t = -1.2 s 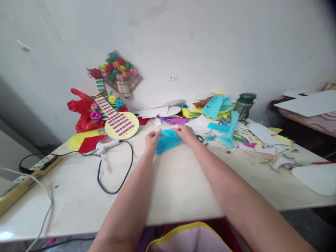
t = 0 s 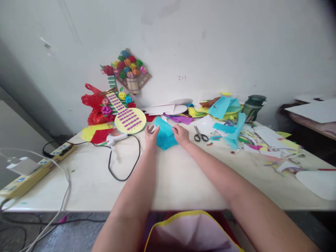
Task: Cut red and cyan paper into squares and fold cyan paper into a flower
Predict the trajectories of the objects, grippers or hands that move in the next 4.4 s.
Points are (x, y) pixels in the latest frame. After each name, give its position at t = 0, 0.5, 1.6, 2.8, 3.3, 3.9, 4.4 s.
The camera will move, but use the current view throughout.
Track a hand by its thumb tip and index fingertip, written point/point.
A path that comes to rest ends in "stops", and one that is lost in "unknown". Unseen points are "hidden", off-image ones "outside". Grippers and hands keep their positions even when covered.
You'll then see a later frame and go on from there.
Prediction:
stack of cyan paper squares: (165, 134) (167, 135) (171, 138) (174, 144) stops
left hand: (159, 127)/(149, 124) (156, 127)/(153, 124) (165, 134)/(165, 133) (166, 137)/(165, 138) (167, 138)/(166, 138) (167, 137)/(167, 135) (167, 137)/(166, 135)
right hand: (173, 128)/(172, 130) (172, 130)/(174, 132) (175, 133)/(177, 135) (174, 138)/(177, 139) (173, 139)/(175, 139) (174, 138)/(174, 135) (174, 138)/(173, 134)

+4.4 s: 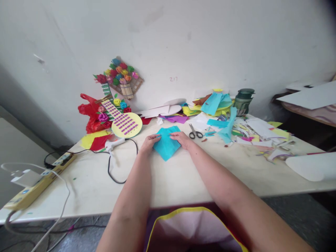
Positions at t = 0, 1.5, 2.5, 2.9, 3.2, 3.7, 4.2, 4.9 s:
left hand: (162, 138)/(162, 136) (167, 135)/(168, 135) (157, 129)/(159, 131) (150, 130)/(151, 129) (156, 130)/(156, 129) (165, 133)/(166, 134) (163, 132)/(164, 132) (165, 134)/(164, 130)
right hand: (169, 138)/(168, 135) (169, 133)/(171, 135) (167, 134)/(166, 132) (173, 131)/(174, 135) (168, 132)/(170, 136) (167, 132)/(169, 136) (164, 132)/(166, 135) (167, 132)/(167, 134)

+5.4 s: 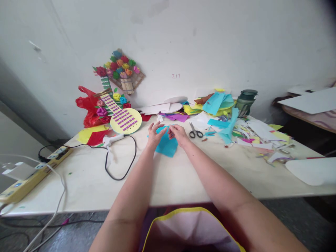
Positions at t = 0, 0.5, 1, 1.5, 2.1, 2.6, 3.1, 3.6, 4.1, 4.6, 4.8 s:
left hand: (166, 129)/(164, 126) (164, 130)/(164, 126) (165, 131)/(164, 130) (154, 129)/(158, 131) (155, 126)/(155, 129) (164, 133)/(160, 136) (163, 135)/(163, 135) (160, 135)/(163, 132) (159, 136)/(162, 134) (163, 136)/(164, 131) (163, 137)/(164, 134)
right hand: (169, 125)/(170, 130) (169, 127)/(167, 128) (166, 130)/(166, 132) (174, 128)/(174, 130) (166, 136)/(166, 135) (169, 129)/(170, 133) (167, 135)/(169, 136) (170, 134)/(168, 130) (173, 133)/(170, 133) (169, 132)/(169, 132) (169, 132)/(171, 134)

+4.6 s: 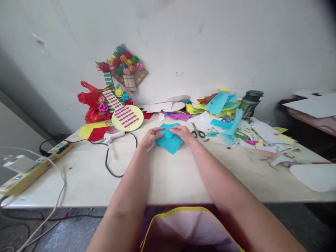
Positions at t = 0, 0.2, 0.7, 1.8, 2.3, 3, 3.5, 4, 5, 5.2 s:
left hand: (164, 135)/(166, 129) (165, 135)/(166, 132) (164, 134)/(163, 137) (165, 134)/(161, 139) (163, 129)/(161, 133) (164, 130)/(160, 133) (164, 129)/(160, 134) (167, 129)/(162, 134) (166, 131)/(166, 131) (167, 132)/(166, 132)
right hand: (171, 130)/(171, 130) (171, 130)/(173, 133) (170, 131)/(173, 134) (170, 131)/(175, 135) (175, 123)/(172, 130) (169, 133)/(170, 132) (169, 133)/(170, 132) (167, 136)/(169, 132) (169, 131)/(170, 128) (169, 131)/(170, 128)

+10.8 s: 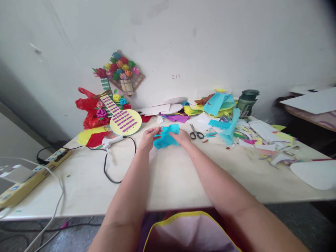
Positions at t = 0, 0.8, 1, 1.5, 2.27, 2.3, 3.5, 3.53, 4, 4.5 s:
stack of cyan paper squares: (166, 137) (167, 139) (168, 139) (171, 137) (170, 137) (170, 137) (169, 137) (168, 137) (169, 138) (161, 142)
left hand: (159, 128)/(161, 129) (165, 131)/(167, 131) (168, 131)/(171, 132) (168, 130)/(171, 132) (168, 131)/(171, 133) (168, 131)/(171, 132) (161, 133)/(160, 132) (161, 133)/(161, 132) (164, 136)/(163, 131) (154, 130)/(158, 126)

